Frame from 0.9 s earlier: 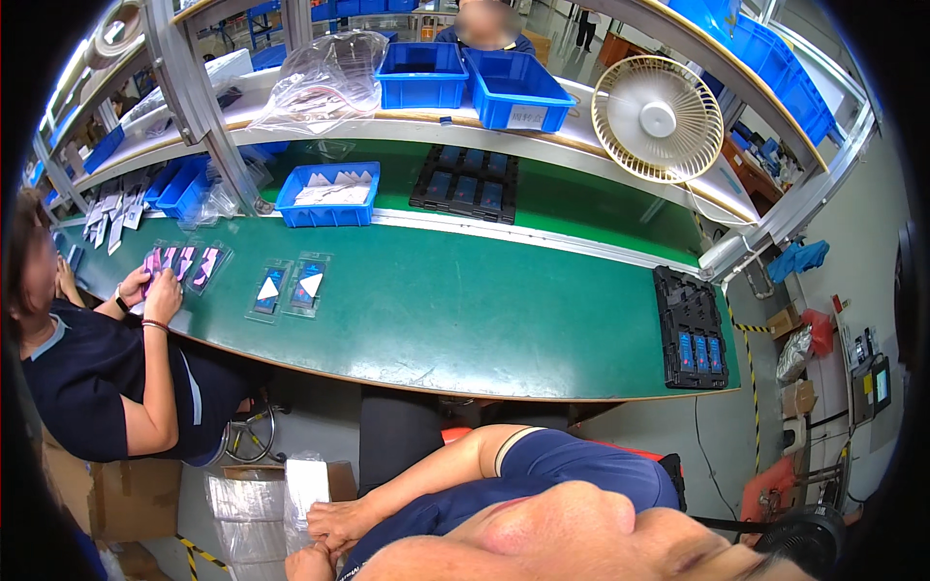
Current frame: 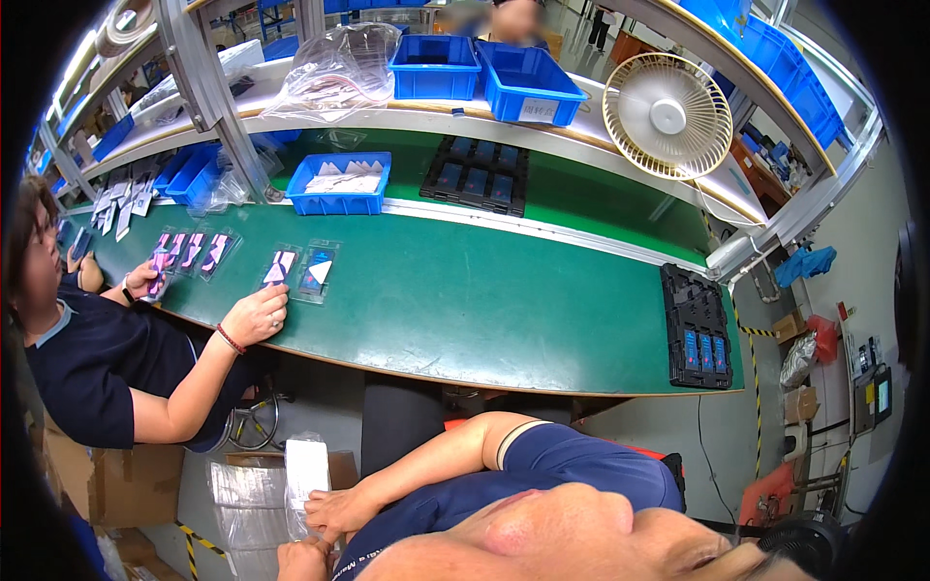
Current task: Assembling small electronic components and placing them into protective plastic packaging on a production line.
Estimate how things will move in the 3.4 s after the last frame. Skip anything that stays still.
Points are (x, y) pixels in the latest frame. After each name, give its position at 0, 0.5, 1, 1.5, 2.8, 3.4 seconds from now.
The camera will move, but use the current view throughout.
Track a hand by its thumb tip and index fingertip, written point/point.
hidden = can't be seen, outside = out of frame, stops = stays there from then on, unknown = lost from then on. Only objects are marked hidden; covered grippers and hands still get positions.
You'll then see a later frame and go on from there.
left hand: (320, 546)/(306, 551) (356, 561)/(329, 558) (358, 564)/(328, 570) (335, 557)/(306, 567) (325, 527)/(311, 509) (330, 536)/(302, 512)
right hand: (350, 544)/(328, 546) (353, 534)/(339, 522) (357, 511)/(356, 492) (352, 495)/(356, 481) (339, 497)/(326, 496) (338, 496)/(316, 503)

